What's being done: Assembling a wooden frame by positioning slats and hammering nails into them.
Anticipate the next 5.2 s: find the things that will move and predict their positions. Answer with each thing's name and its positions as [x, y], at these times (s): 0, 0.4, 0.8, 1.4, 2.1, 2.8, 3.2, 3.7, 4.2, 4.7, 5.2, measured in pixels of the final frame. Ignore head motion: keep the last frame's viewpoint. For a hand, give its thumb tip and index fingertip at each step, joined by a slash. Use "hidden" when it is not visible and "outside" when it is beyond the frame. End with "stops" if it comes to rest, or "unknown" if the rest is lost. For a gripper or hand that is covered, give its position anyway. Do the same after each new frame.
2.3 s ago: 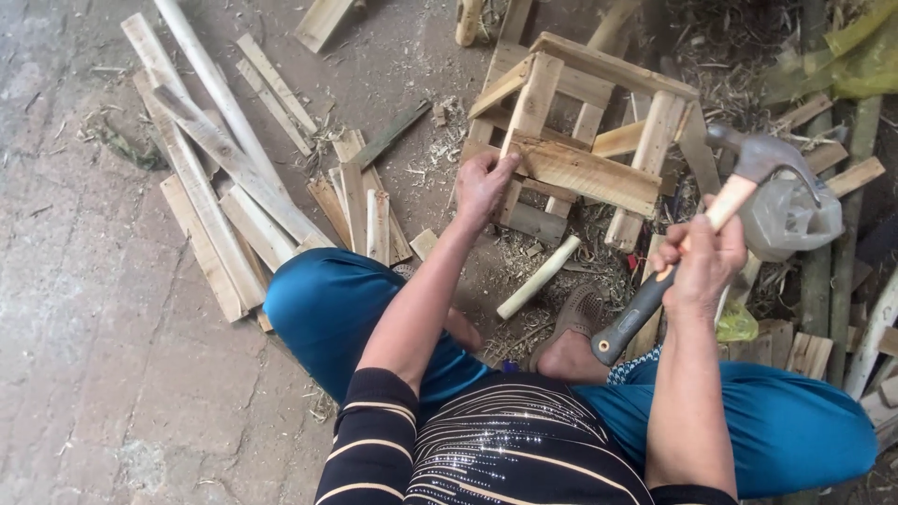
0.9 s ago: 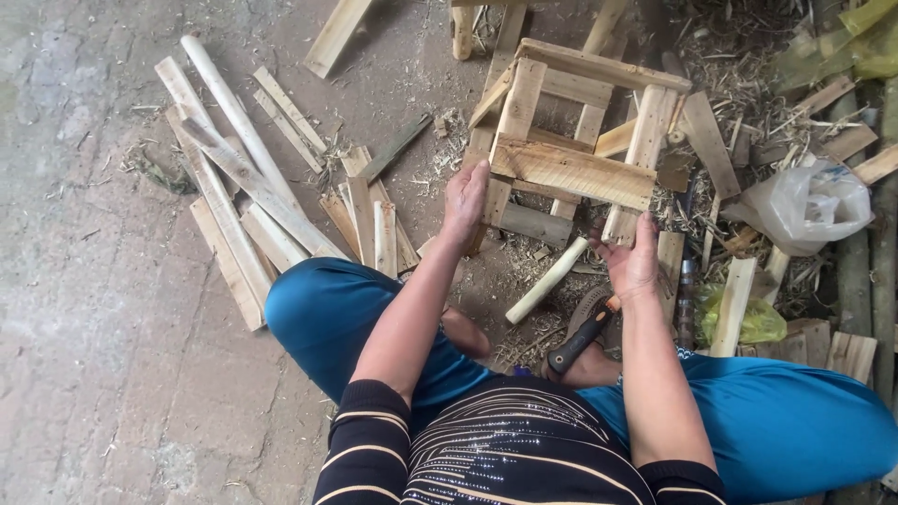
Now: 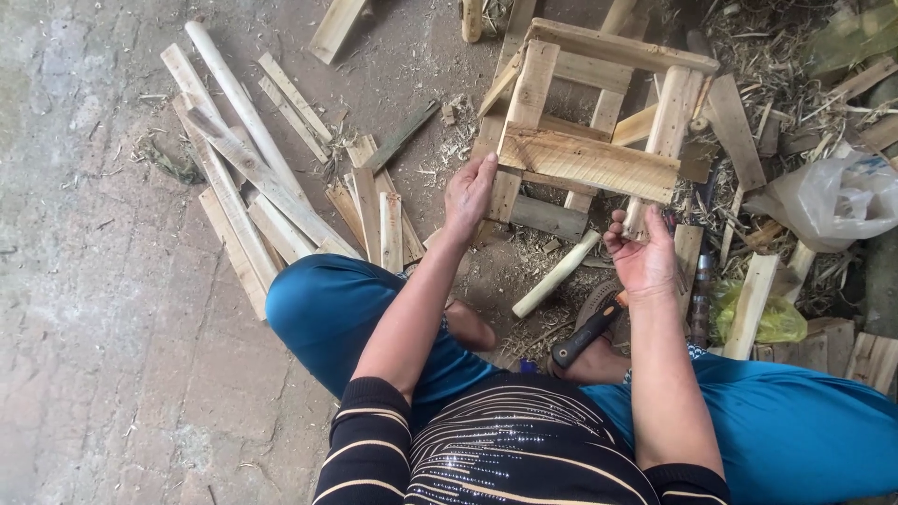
claw hammer with black grip: [617, 302] [617, 302] [622, 298] [686, 279] [585, 204] [574, 202] [588, 172] [574, 178] [604, 207] [680, 280] [644, 293]
wooden chair frame: [589, 126] [591, 124] [594, 122] [588, 125] [580, 126] [574, 127] [570, 125] [569, 126] [573, 126] [592, 126] [589, 135]
left hand: [491, 156]/[497, 167] [495, 166]/[501, 178] [494, 164]/[500, 175] [507, 159]/[506, 181] stops
right hand: [662, 202]/[639, 209] [681, 209]/[636, 207] [613, 291]/[648, 284] [699, 262]/[714, 264] [583, 195]/[603, 148] [579, 192]/[594, 144] [597, 179]/[627, 118] [586, 184]/[608, 126] [606, 201]/[624, 153] [691, 265]/[685, 260] [676, 225]/[670, 224]

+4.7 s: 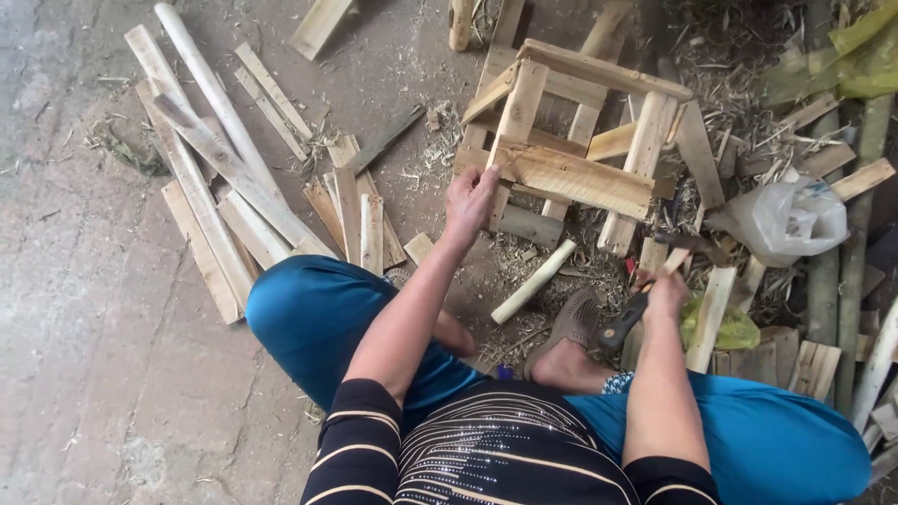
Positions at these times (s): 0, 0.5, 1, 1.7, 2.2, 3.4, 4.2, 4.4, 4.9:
wooden chair frame: [581, 136] [578, 145] [566, 140] [568, 141] [566, 150] [560, 151] [564, 182] [567, 189] [581, 206]
short flat wooden slat: [467, 159] [467, 159] [467, 159] [421, 184] [458, 182] [403, 158] stops
left hand: [495, 168]/[495, 185] [482, 165]/[495, 189] [470, 171]/[485, 197] [414, 140]/[387, 124] [489, 105]/[486, 120] [515, 111]/[475, 74] [509, 176]/[501, 167] [506, 182]/[500, 179] [524, 211]/[505, 205]
right hand: [664, 271]/[659, 266] [652, 232]/[646, 232] [642, 191]/[624, 187] [639, 172]/[627, 173] [628, 180]/[626, 172] [615, 168]/[630, 154] [602, 218]/[616, 213] [602, 237]/[615, 232] [609, 277]/[629, 268]

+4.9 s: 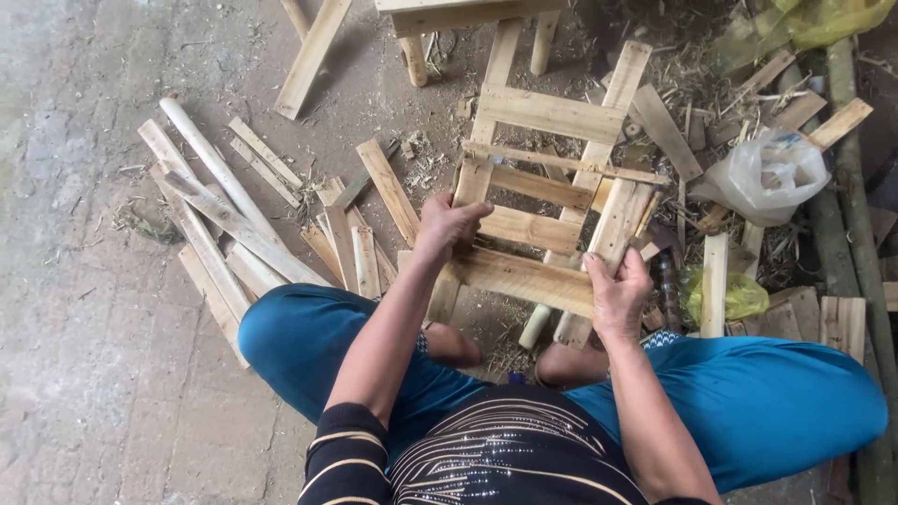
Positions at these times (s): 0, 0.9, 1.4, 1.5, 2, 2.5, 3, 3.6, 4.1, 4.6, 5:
wooden chair frame: [543, 196] [538, 225] [509, 140] [501, 136] [489, 141] [489, 145] [490, 148] [499, 128] [498, 136] [486, 135] [486, 131]
left hand: [491, 210]/[475, 209] [489, 269]/[467, 265] [455, 183]/[434, 185] [453, 176]/[432, 175] [455, 187]/[436, 184] [392, 154]/[396, 165] [430, 133]/[422, 141] [433, 156]/[411, 138] [438, 174]/[412, 147] [426, 169]/[405, 160] [385, 156]/[410, 166]
right hand: [583, 259]/[603, 248] [602, 311]/[628, 294] [570, 194]/[593, 187] [553, 185]/[575, 183] [541, 187]/[567, 185] [539, 194]/[568, 181] [546, 196]/[564, 182] [541, 202]/[561, 189] [527, 218]/[555, 205] [618, 168]/[604, 172] [587, 147]/[586, 151]

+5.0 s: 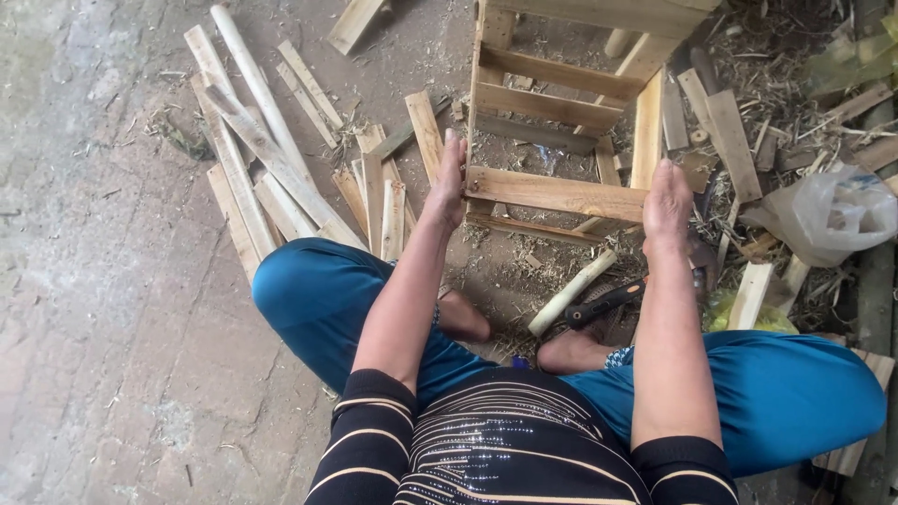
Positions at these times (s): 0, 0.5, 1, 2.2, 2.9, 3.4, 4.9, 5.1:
wooden chair frame: [558, 122] [554, 116] [561, 110] [568, 123] [561, 138] [558, 130] [560, 104] [557, 99]
left hand: [448, 129]/[465, 142] [447, 138]/[464, 147] [471, 132]/[465, 133] [509, 141]/[479, 134] [500, 163]/[474, 146] [501, 150]/[467, 143] [506, 124]/[468, 118] [507, 126]/[474, 112]
right hand: [665, 161]/[658, 163] [662, 164]/[649, 168] [669, 163]/[659, 167] [677, 158]/[657, 153] [690, 154]/[664, 153] [669, 145]/[664, 145] [650, 134]/[642, 133] [651, 124]/[642, 132]

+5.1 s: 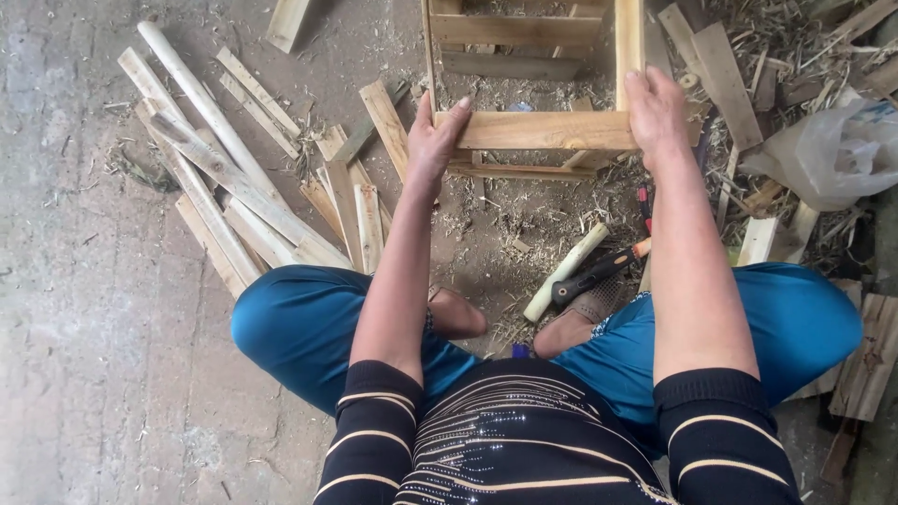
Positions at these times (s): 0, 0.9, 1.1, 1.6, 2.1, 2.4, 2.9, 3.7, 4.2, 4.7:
left hand: [468, 103]/[435, 87] [443, 88]/[428, 90] [396, 104]/[420, 105] [433, 115]/[429, 106] [442, 108]/[437, 99] [460, 121]/[442, 110] [460, 116]/[443, 106] [472, 96]/[430, 87] [459, 108]/[442, 87] [455, 104]/[442, 86]
right hand: [631, 78]/[622, 87] [694, 89]/[660, 97] [668, 155]/[645, 157] [549, 208]/[547, 197] [608, 184]/[603, 176] [616, 204]/[612, 201] [583, 238]/[579, 233] [558, 168]/[596, 148] [564, 170]/[582, 162] [562, 169]/[587, 156]

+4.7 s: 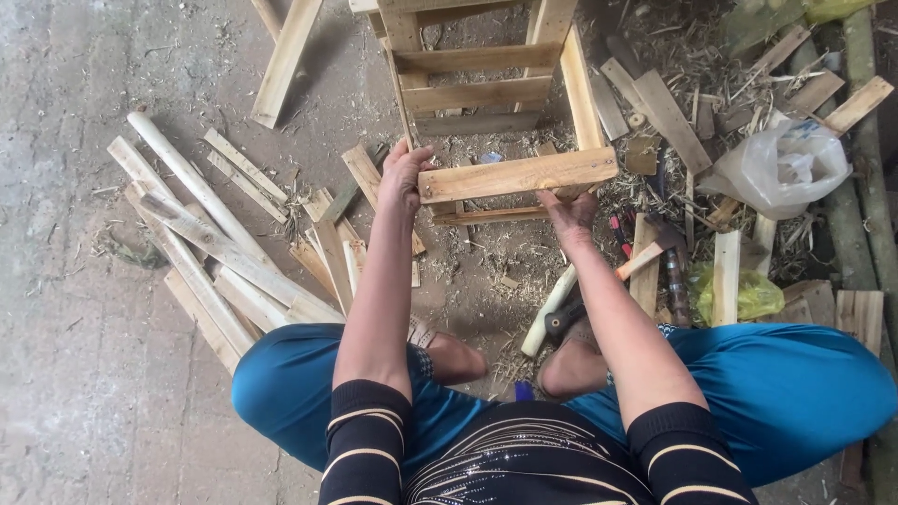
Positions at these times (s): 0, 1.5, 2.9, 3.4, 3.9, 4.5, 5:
left hand: [430, 148]/[417, 136] [435, 151]/[426, 148] [460, 151]/[422, 133] stops
right hand: [535, 196]/[555, 183] [537, 197]/[558, 186] [547, 192]/[557, 200] [576, 248]/[580, 241] [573, 237]/[575, 232] [574, 196]/[583, 178] [560, 176]/[564, 169]

